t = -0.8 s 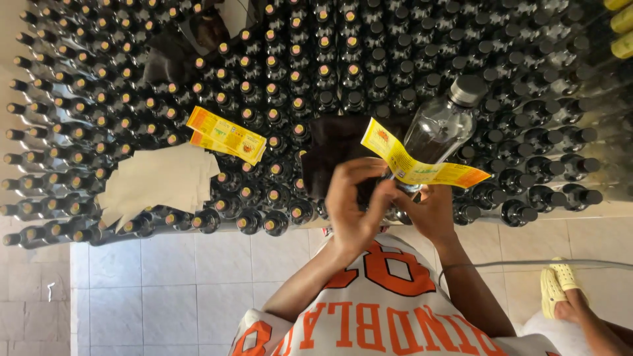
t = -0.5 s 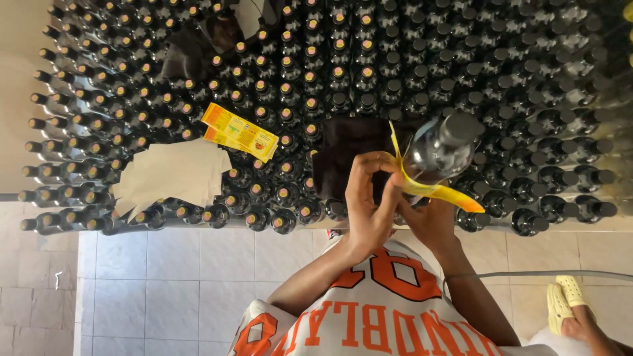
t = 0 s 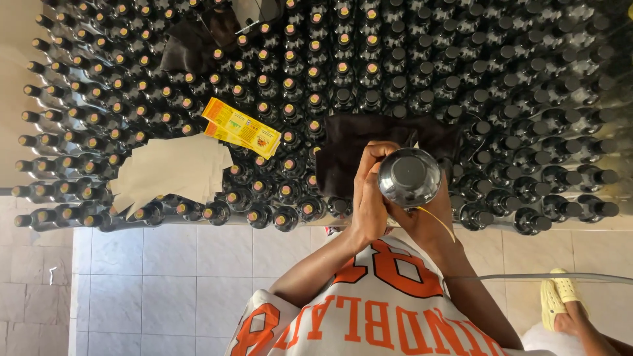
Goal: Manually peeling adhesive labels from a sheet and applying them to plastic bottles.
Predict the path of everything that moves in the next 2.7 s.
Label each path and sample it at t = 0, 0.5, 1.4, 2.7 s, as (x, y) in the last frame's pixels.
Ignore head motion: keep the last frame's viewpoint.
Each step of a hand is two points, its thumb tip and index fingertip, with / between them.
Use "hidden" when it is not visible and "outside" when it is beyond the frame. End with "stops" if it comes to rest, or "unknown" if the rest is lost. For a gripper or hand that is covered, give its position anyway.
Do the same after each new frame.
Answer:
clear plastic bottle with black cap: (408, 178) (396, 178) (385, 164) (389, 151)
yellow adhesive label: (415, 208) (415, 208) (404, 199) (402, 180)
left hand: (379, 165)/(398, 161) (370, 157)/(412, 157) (341, 167)/(379, 123) (399, 186)/(396, 143)
right hand: (387, 197)/(411, 167) (385, 197)/(412, 166) (374, 217)/(391, 183) (387, 204)/(390, 183)

